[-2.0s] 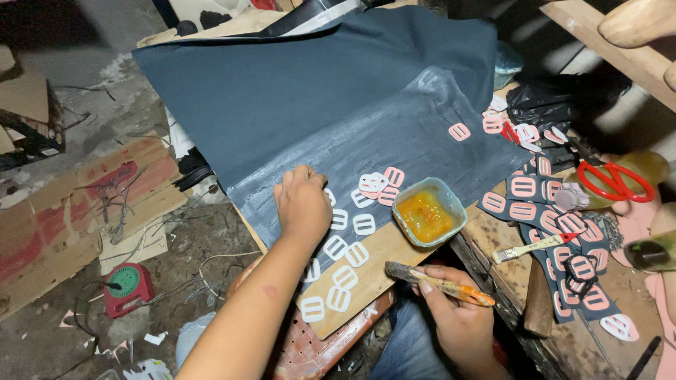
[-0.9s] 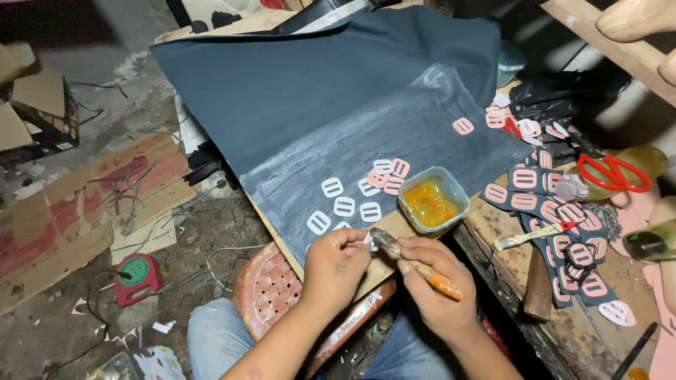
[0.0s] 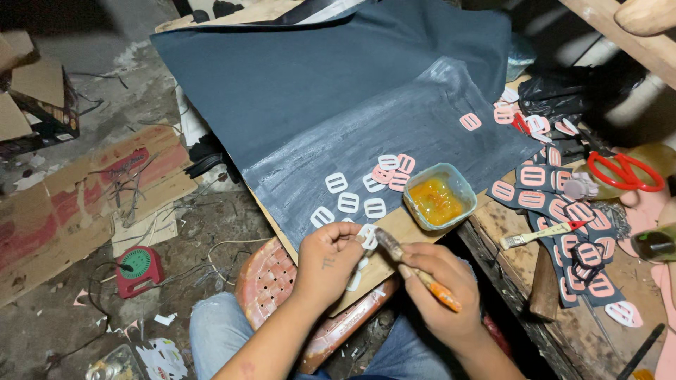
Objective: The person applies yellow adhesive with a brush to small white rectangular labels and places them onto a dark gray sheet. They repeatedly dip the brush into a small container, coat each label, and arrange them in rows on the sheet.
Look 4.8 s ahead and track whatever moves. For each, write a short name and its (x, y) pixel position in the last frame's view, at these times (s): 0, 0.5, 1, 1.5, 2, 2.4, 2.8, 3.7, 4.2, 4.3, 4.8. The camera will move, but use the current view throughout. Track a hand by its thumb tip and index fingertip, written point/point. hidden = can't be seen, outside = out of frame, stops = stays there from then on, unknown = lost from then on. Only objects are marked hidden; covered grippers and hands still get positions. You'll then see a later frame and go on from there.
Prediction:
orange-handled glue brush: (417, 271) (432, 279) (433, 277) (443, 230) (415, 250) (410, 257) (425, 248) (455, 202) (467, 198) (482, 200) (435, 210)
white slotted label: (368, 236) (314, 194) stops
white slotted label: (389, 161) (389, 161) (395, 158) (388, 193) (376, 207) (369, 211) (368, 219) (356, 179) (350, 159) stops
pink and white slotted label: (381, 174) (381, 174) (381, 174) (381, 174) (381, 174) (381, 174) (381, 174) (381, 174) (383, 171) (375, 166) (372, 197)
left hand: (362, 240)/(368, 234) (300, 193)/(303, 180) (384, 171)/(390, 153) (375, 205)/(379, 195) (366, 218)/(373, 207) (362, 219)/(363, 214) (363, 221)/(362, 218) (356, 168)/(359, 163) (382, 182)/(380, 174) (374, 177)/(373, 167) (363, 200)/(370, 202)
right hand: (406, 273)/(408, 262) (417, 281)/(419, 269) (419, 280)/(423, 266) (433, 237)/(438, 220) (409, 259)/(407, 244) (407, 263)/(406, 249) (416, 252)/(419, 240) (445, 207)/(454, 195) (460, 205)/(466, 194) (478, 205)/(479, 193) (429, 213)/(435, 199)

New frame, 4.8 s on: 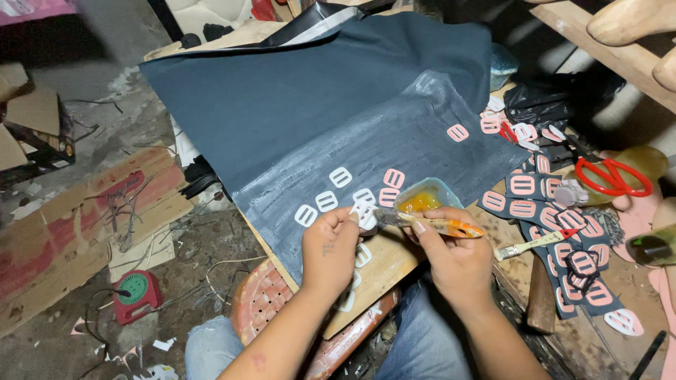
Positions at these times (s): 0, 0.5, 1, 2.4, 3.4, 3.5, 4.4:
orange-handled glue brush: (428, 224) (403, 256) (406, 257) (403, 235) (401, 246) (413, 242) (436, 216)
pink and white slotted label: (362, 214) (364, 220) (358, 221) (350, 226) (345, 222) (337, 217) hidden
left hand: (355, 216)/(363, 217) (356, 224)/(361, 215) (354, 224)/(357, 224) (347, 235)/(351, 224) (335, 228)/(343, 219) (325, 218)/(329, 207) (367, 209)/(368, 190)
right hand: (422, 227)/(427, 213) (399, 263)/(399, 249) (401, 260)/(405, 248) (399, 242)/(399, 227) (398, 252)/(398, 240) (408, 248)/(410, 236) (432, 222)/(439, 209)

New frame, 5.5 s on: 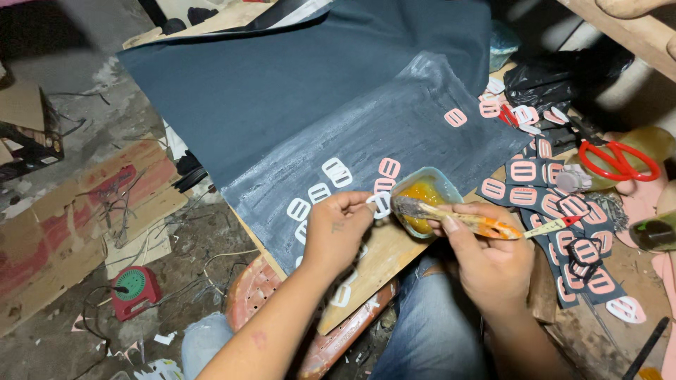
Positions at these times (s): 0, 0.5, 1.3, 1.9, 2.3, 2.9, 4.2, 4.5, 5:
orange-handled glue brush: (456, 218) (428, 234) (438, 229) (479, 219) (430, 214) (464, 215) (458, 228) (467, 232) (482, 240)
pink and white slotted label: (379, 205) (381, 204) (371, 206) hidden hidden (366, 178) stops
pink and white slotted label: (383, 187) (383, 187) (383, 187) (383, 187) (385, 185) (372, 193) (372, 216) (368, 198) (367, 195)
left hand: (372, 209)/(377, 202) (375, 215)/(384, 202) (362, 209)/(367, 202) (366, 191)/(374, 182) (382, 193)/(383, 185) (359, 204)/(362, 195) (362, 218)/(363, 214) (359, 200)/(368, 187) (368, 169)/(376, 163)
right hand: (454, 225)/(458, 209) (424, 245)/(426, 230) (434, 239)/(442, 224) (472, 223)/(479, 210) (425, 223)/(426, 209) (465, 221)/(472, 207) (453, 233)/(464, 221) (463, 238)/(474, 224) (476, 245)/(489, 232)

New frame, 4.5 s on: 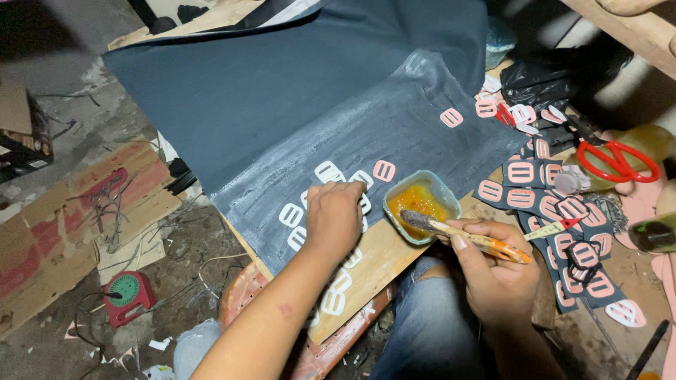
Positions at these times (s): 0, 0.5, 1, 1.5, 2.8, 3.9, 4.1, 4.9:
orange-handled glue brush: (465, 236) (480, 244) (474, 247) (420, 256) (460, 255) (489, 235) (448, 251) (279, 261)
pink and white slotted label: (383, 170) (383, 170) (368, 156) (376, 218) (371, 250) (377, 238) stops
left hand: (354, 203)/(363, 190) (363, 172)/(371, 165) (362, 162)/(362, 156) (367, 231)/(375, 218) (361, 245)/(364, 239) (384, 252)/(367, 203) (402, 278)/(385, 226) (308, 268)/(295, 253)
right hand: (461, 242)/(471, 228) (473, 249)/(487, 236) (469, 252)/(478, 235) (418, 261)/(421, 243) (454, 258)/(458, 245) (511, 229)/(497, 223) (461, 237)/(450, 229) (468, 94)/(473, 72)

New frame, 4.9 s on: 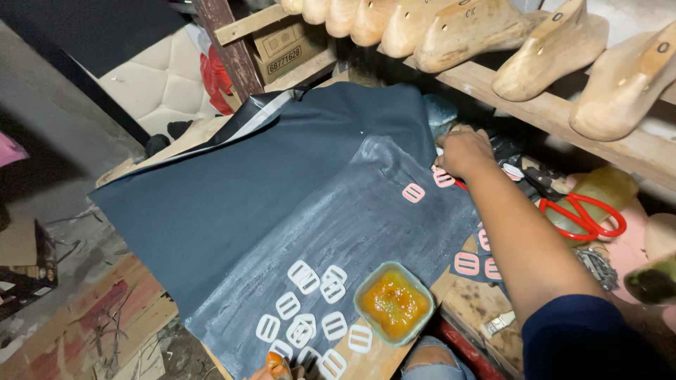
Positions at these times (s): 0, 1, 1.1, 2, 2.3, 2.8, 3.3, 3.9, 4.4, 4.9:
orange-handled glue brush: (278, 366) (296, 355) (303, 356) (340, 367) outside outside (422, 281) (435, 265) (436, 267) (471, 260)
small square tub of yellow glue: (394, 303) (394, 303) (394, 303) (394, 303) (394, 303) (394, 303) (401, 289) (417, 297) (418, 297) (428, 312)
white slotted label: hidden (461, 127) (455, 129) (391, 225) (355, 375) outside (365, 375) (354, 369) (356, 371) (356, 365)
left hand: (311, 368)/(295, 352) (315, 362)/(298, 346) (320, 363)/(303, 349) (313, 365)/(338, 341) outside/(361, 371) outside/(367, 377) outside/(378, 371) (345, 376)/(360, 361) (350, 379)/(358, 363) outside/(357, 366)
right hand: (431, 160)/(431, 140) (444, 139)/(449, 127) (435, 136)/(442, 118) (393, 226)/(390, 213) outside outside (400, 316)/(437, 248) (460, 313)/(403, 249) (469, 299)/(401, 251) (456, 272)/(455, 257)

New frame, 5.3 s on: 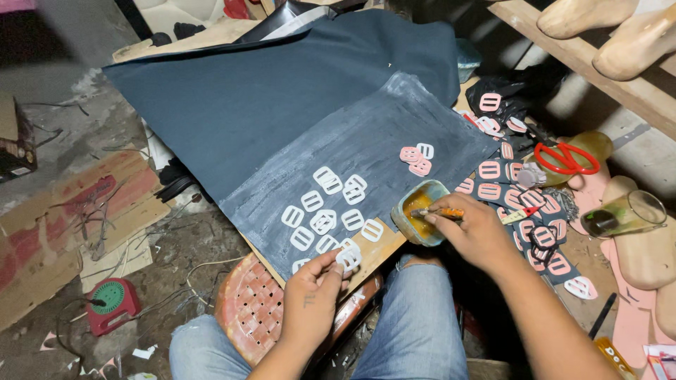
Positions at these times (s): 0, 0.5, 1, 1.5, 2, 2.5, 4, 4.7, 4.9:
orange-handled glue brush: (438, 213) (459, 237) (425, 265) (420, 280) (434, 270) (437, 153) (414, 246) (422, 245) (405, 248)
white slotted label: (348, 260) (368, 252) (370, 256) (364, 254) (354, 233) (332, 198) (316, 199) stops
left hand: (339, 267)/(341, 254) (360, 263)/(361, 252) (366, 269)/(372, 257) (355, 262)/(361, 256) (343, 237)/(342, 227) (322, 210)/(325, 191) (354, 265)/(358, 253) (340, 260)/(339, 242) (353, 274)/(360, 250)
right hand: (431, 218)/(435, 209) (453, 238)/(454, 228) (414, 273)/(417, 258) (410, 287)/(410, 274) (421, 275)/(421, 262) (424, 163)/(430, 155) (386, 261)/(377, 258) (386, 257)/(386, 245) (374, 263)/(373, 255)

